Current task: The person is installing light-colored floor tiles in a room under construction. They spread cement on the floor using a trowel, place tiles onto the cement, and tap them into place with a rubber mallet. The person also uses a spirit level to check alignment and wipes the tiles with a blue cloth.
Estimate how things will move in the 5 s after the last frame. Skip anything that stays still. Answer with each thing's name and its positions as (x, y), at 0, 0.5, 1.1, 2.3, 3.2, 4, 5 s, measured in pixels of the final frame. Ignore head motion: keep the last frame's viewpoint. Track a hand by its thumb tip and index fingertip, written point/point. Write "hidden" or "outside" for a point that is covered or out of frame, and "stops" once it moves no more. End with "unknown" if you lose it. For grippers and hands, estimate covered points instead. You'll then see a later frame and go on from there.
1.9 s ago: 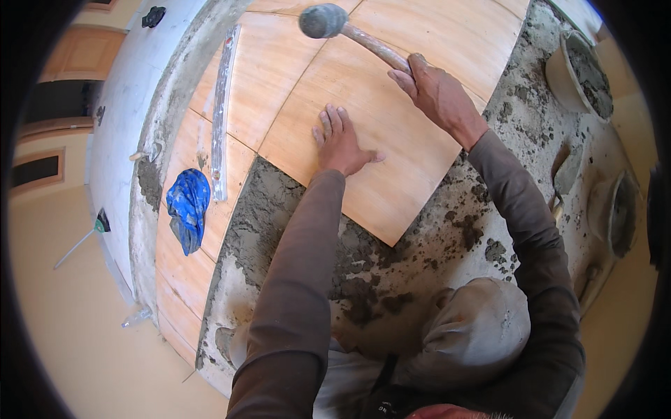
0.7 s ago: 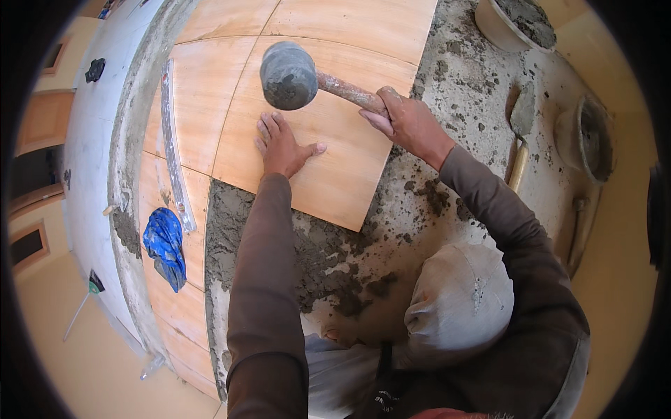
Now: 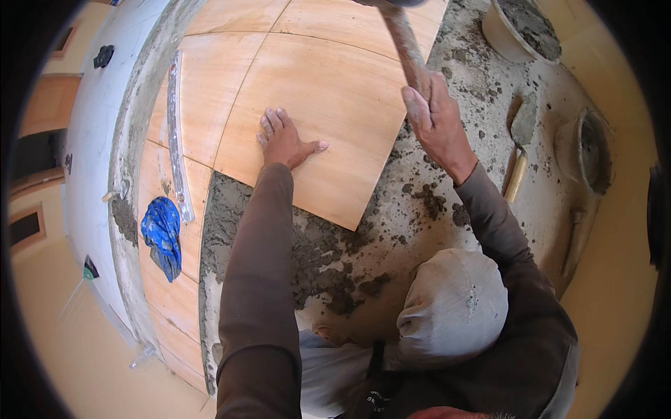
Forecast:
rubber mallet with wooden handle: (402, 34) (370, 89) (373, 106) (361, 153) (375, 202) (323, 106) (270, 127)
right hand: (400, 92)/(411, 90) (403, 115)/(415, 114) (399, 143)/(411, 144) (394, 193)/(405, 187) (408, 231)/(419, 224) (358, 145)/(374, 141) (302, 137)/(320, 126)

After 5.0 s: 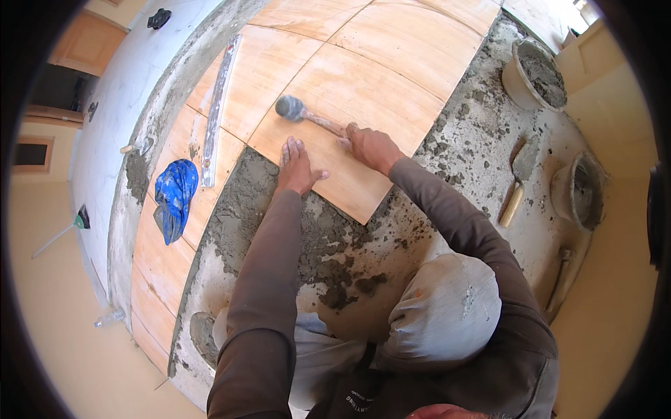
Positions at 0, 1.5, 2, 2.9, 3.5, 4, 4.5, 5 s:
rubber mallet with wooden handle: (311, 117) (326, 62) (290, 95) (385, 139) (444, 98) (447, 117) (417, 117) (396, 126)
left hand: (326, 173)/(297, 140) (325, 175)/(295, 143) (330, 171)/(300, 139) (347, 185)/(320, 147) (347, 189)/(314, 151) unknown
right hand: (337, 132)/(352, 128) (352, 105)/(370, 107) (325, 130)/(342, 125) (402, 189)/(411, 185) (435, 154)/(429, 161) (442, 156)/(440, 163) (428, 163)/(437, 166) (411, 188)/(422, 182)

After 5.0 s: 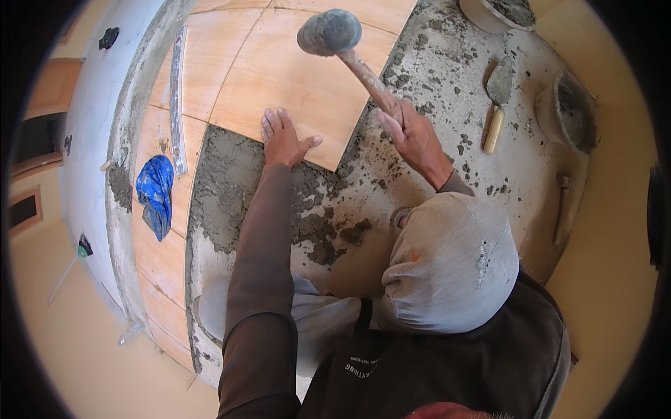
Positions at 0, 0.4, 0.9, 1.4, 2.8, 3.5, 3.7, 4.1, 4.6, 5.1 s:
rubber mallet with wooden handle: (352, 62) (349, 60) (366, 59) (464, 136) hidden (484, 168) (469, 119) (330, 7) (311, 11) (307, 7)
right hand: (380, 121)/(392, 114) (379, 109)/(393, 107) (383, 98)/(394, 101) (460, 177)/(456, 182) (295, 27)/(303, 6) (478, 220)/(481, 221) (470, 159)/(473, 157) (349, 36)/(364, 35) (328, 30)/(344, 29) (318, 28)/(339, 30)

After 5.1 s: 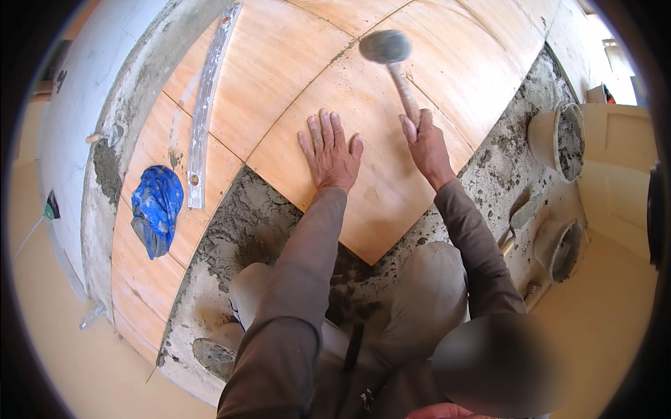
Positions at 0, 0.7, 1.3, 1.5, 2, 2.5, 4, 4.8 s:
rubber mallet with wooden handle: (397, 75) (385, 67) (382, 69) (378, 90) (371, 101) (388, 123) (443, 139) (487, 210)
right hand: (401, 114)/(417, 120) (396, 111)/(412, 120) (399, 116)/(412, 129) (396, 126)/(410, 132) (395, 149)/(411, 146) (415, 156)/(426, 154) (437, 178)/(436, 183) (455, 233)/(446, 233)

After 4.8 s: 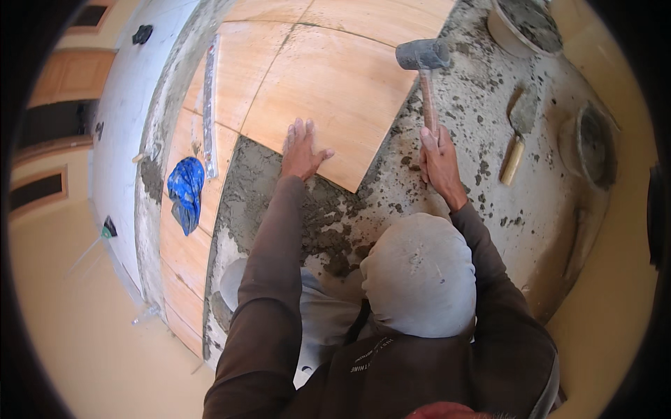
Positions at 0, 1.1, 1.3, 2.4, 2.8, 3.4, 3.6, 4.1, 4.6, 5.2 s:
rubber mallet with wooden handle: (427, 82) (441, 118) (485, 163) (478, 153) stops
blue cloth: (186, 193) (186, 193) (186, 192) (252, 88) (331, 15) (282, 26) (277, 45) (412, 43) (292, 35) (268, 109)
left hand: (331, 151)/(307, 119) (283, 135)/(277, 127) (201, 165)/(194, 160) (268, 79)/(239, 70) (383, 20)/outside (308, 25)/(292, 9) (297, 47)/(282, 32) (436, 82)/(446, 54) (297, 32)/(286, 20) (273, 131)/(265, 103)
right hand: (423, 129)/(422, 138) (451, 158)/(452, 174) (483, 189)/(491, 189) (327, 110)/(324, 89) (332, 117)/(329, 96) (328, 110)/(323, 90) (333, 106)/(330, 87) (332, 107)/(328, 90) (334, 104)/(330, 89) (336, 100)/(331, 85)

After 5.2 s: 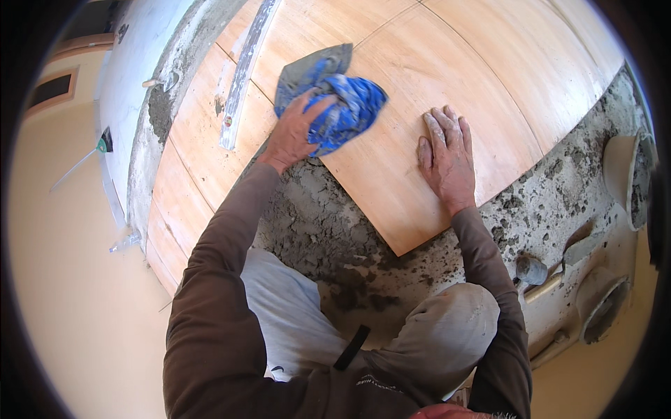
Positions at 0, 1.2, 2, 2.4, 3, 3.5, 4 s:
rubber mallet with wooden handle: (527, 275) (527, 275) (527, 275) (527, 275) (527, 275) (534, 260) (410, 131)
blue cloth: (330, 102) (282, 81) (213, 130) stops
left hand: (327, 131)/(330, 93) (298, 96)/(286, 66) (358, 95)/(332, 68) (336, 112)/(308, 91) (341, 133)/(298, 97) (336, 137)/(297, 97) (338, 139)/(295, 100)
right hand: (427, 140)/(429, 116) (433, 139)/(433, 114) (428, 137)/(430, 115) (428, 134)/(430, 113) (508, 239)/(517, 222) (487, 305)/(494, 307) (424, 199)/(438, 190)

